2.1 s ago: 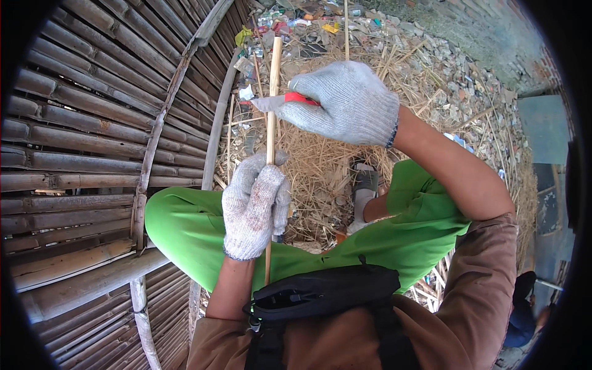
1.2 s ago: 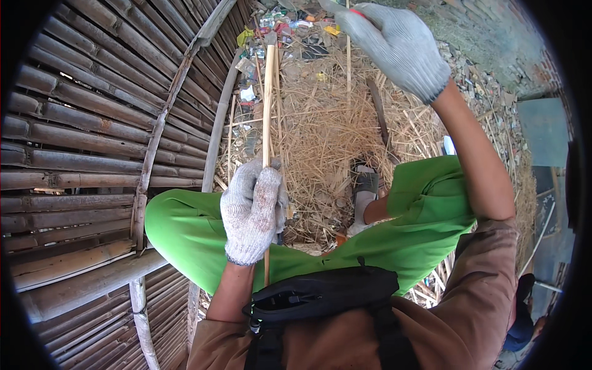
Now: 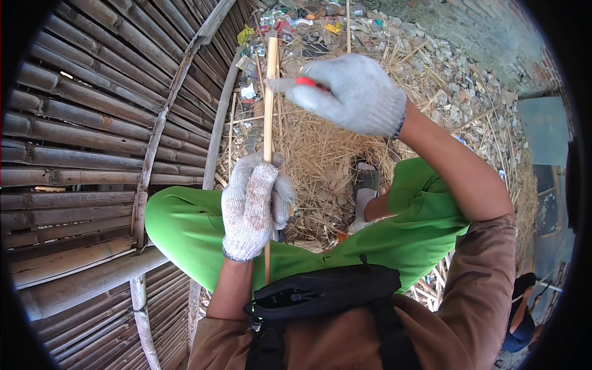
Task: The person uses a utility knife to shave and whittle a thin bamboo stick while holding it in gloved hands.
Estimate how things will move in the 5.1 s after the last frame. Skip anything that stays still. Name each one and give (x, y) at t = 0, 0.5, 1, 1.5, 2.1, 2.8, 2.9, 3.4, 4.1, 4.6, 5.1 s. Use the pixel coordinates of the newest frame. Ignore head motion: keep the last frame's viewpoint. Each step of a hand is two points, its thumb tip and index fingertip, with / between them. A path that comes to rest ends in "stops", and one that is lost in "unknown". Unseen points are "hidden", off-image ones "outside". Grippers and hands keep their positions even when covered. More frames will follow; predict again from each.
thin bamboo stick: (268, 152) (261, 152) (279, 151) (274, 155) (277, 160) (275, 161) (278, 161) (284, 161) (293, 164) (294, 149) (303, 133)
red-handled utility knife: (302, 82) (299, 86) (297, 89) (322, 47) (347, 10) (364, 7) (367, 7) (379, 6) (346, 20) (319, 35) (318, 51)
left hand: (267, 165)/(276, 160) (263, 170)/(273, 165) (286, 165)/(284, 157) (278, 172)/(278, 168) (282, 176)/(278, 171) (278, 177)/(282, 173) (283, 175)/(285, 172) (289, 174)/(289, 169) (285, 177)/(299, 176) (295, 164)/(307, 163) (309, 148)/(310, 140)
right hand: (292, 95)/(320, 93) (349, 5)/(371, 22) (291, 105)/(316, 99) (370, 10)/(380, 27) (332, 15)/(363, 37) (338, 11)/(363, 26) outside/(380, 15) (350, 8)/(375, 27) (349, 5)/(363, 16) (298, 51)/(310, 63) (305, 63)/(320, 63)

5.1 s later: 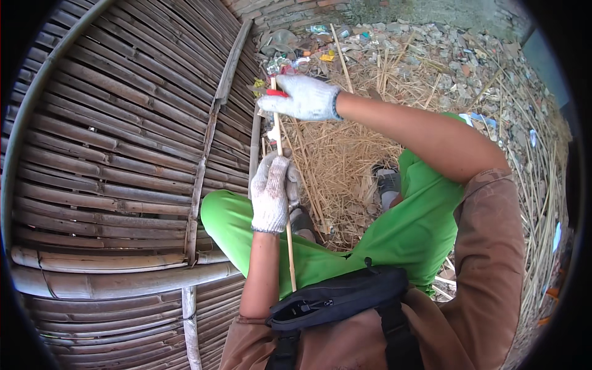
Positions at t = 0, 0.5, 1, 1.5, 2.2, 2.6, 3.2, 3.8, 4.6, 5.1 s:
thin bamboo stick: (279, 153) (275, 151) (286, 177) (291, 172) (281, 174) (281, 187) (287, 190) (288, 186) (291, 188) (178, 202)
red-handled utility knife: (273, 92) (281, 107) (312, 16) (294, 116) (289, 86) (298, 87) (295, 108) (289, 141) (302, 36) (318, 114)
left hand: (284, 161)/(289, 157) (279, 156)/(284, 154) (286, 183)/(291, 180) (293, 178)/(302, 188) (288, 186)/(292, 183) (285, 197)/(292, 191) (286, 199)/(297, 194) (285, 197)/(299, 194) (286, 200)/(297, 195) (257, 166)/(252, 147)
right hand: (262, 106)/(284, 100) (273, 123)/(297, 105) (292, 29)/(312, 29) (287, 128)/(310, 118) (286, 90)/(312, 84) (291, 94)/(311, 88) (287, 120)/(311, 111) (286, 147)/(303, 132) (285, 57)/(304, 52) (316, 142)/(328, 119)

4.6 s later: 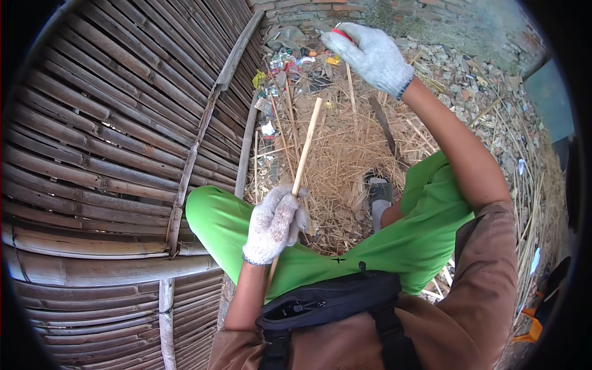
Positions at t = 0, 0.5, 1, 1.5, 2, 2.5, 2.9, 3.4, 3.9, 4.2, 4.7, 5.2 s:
thin bamboo stick: (298, 182) (178, 182) (311, 87) (307, 143) (332, 113) (332, 149) (330, 155) (340, 154) (338, 152) (340, 152) (339, 153) (337, 159)
red-handled utility knife: (339, 32) (339, 112) (365, 156) (358, 135) (341, 90) (345, 171) (342, 170) (335, 203) (342, 176) (334, 198) (333, 185) (340, 177)
left hand: (292, 194)/(302, 191) (273, 153)/(272, 133) (323, 143)/(326, 128) (309, 183)/(317, 173) (308, 208)/(322, 190) (314, 213)/(324, 211) (311, 211)/(322, 213) (317, 208)/(327, 211) (314, 212)/(322, 215) (310, 215)/(318, 217) (300, 221)/(311, 226) (297, 223)/(308, 230)
right hand: (320, 48)/(334, 49) (336, 139)/(345, 119) (347, 164)/(342, 167) (338, 142)/(344, 149) (315, 102)/(321, 110) (345, 177)/(352, 172) (346, 175)/(348, 166) (345, 203)/(345, 194) (348, 188)/(348, 179) (344, 199)/(344, 191) (343, 192)/(340, 180) (348, 185)/(349, 177)

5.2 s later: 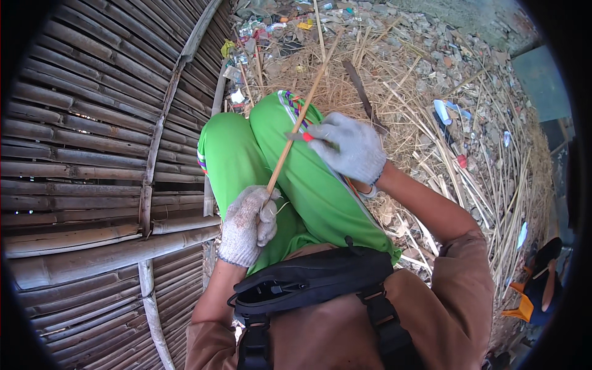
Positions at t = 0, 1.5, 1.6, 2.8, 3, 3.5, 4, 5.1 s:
thin bamboo stick: (302, 117) (296, 126) (296, 127) (294, 138) stops
red-handled utility knife: (306, 137) (291, 164) (292, 164) (307, 132) (318, 110) (309, 130) (314, 113) (307, 119)
left hand: (261, 189)/(274, 195) (248, 209)/(263, 215) (248, 210)/(263, 216) (243, 236)/(254, 238) (240, 238)/(249, 240) (246, 238)/(254, 240) (248, 232)/(258, 233) (252, 227)/(263, 230)
right hand: (315, 145)/(316, 137) (311, 150)/(309, 140) (306, 157)/(305, 146) (316, 141)/(313, 133) (324, 117)/(323, 110) (318, 137)/(315, 127) (320, 123)/(320, 114) (313, 126)/(313, 115)

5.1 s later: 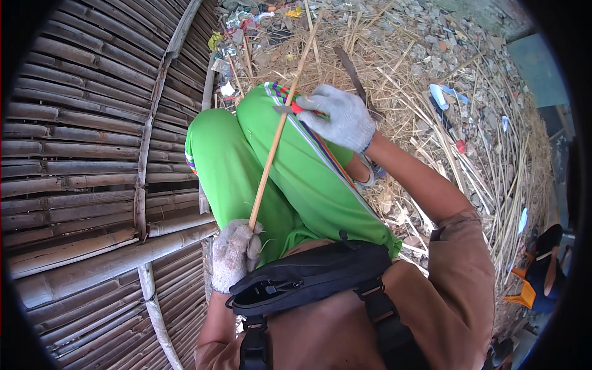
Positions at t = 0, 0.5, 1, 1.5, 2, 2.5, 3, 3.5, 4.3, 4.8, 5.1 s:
thin bamboo stick: (281, 125) (281, 118) (282, 116) (280, 118) (280, 119) (274, 124) (277, 112) (275, 121) (277, 113) (280, 114) (279, 117)
red-handled utility knife: (296, 108) (304, 86) (299, 100) (304, 89) (304, 88) (287, 118) (303, 85) (292, 115) (307, 73) (302, 88) (288, 136)
left hand: (245, 226)/(257, 228) (243, 224)/(256, 225) (246, 223)/(258, 226) (244, 223)/(256, 227) (239, 221)/(256, 226) (234, 215)/(254, 220) (239, 215)/(258, 220) (234, 217)/(253, 222) (230, 214)/(248, 221) (242, 217)/(257, 224) (245, 214)/(259, 221)
right hand: (303, 116)/(302, 104) (311, 93)/(310, 82) (306, 112)/(305, 101) (310, 97)/(310, 87) (308, 101)/(308, 94) (296, 125)/(295, 114) (308, 94)/(309, 82) (301, 115)/(301, 103) (310, 82)/(312, 74) (307, 101)/(306, 89) (298, 143)/(293, 129)

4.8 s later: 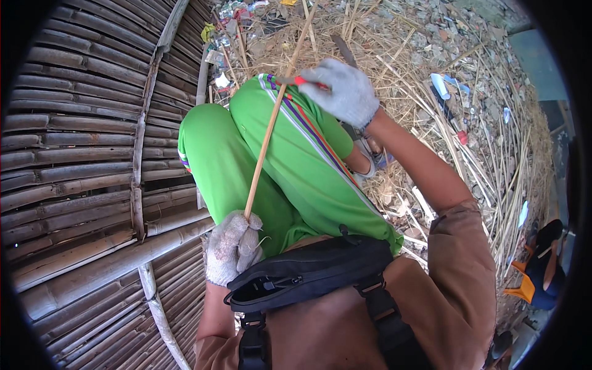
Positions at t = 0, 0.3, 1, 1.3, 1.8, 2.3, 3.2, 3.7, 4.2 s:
thin bamboo stick: (277, 109) (275, 112) (274, 112) (275, 107) (275, 102) (276, 101) (279, 85) (260, 80) (259, 79)
red-handled utility knife: (299, 80) (285, 131) (288, 105) (302, 68) (283, 118) (291, 84) (294, 96) (272, 104) (277, 82)
left hand: (239, 218)/(255, 224) (242, 215)/(257, 221) (240, 215)/(255, 221) (240, 214)/(256, 220) (248, 191)/(262, 199) (250, 191)/(264, 199) (253, 163)/(268, 170) (244, 154)/(260, 159) (239, 155)/(257, 161)
right hand: (304, 94)/(304, 82) (296, 139)/(290, 124) (297, 114)/(296, 101) (309, 74)/(309, 65) (292, 125)/(290, 111) (298, 90)/(298, 80) (301, 103)/(299, 92) (282, 108)/(280, 99) (282, 86)/(284, 77)

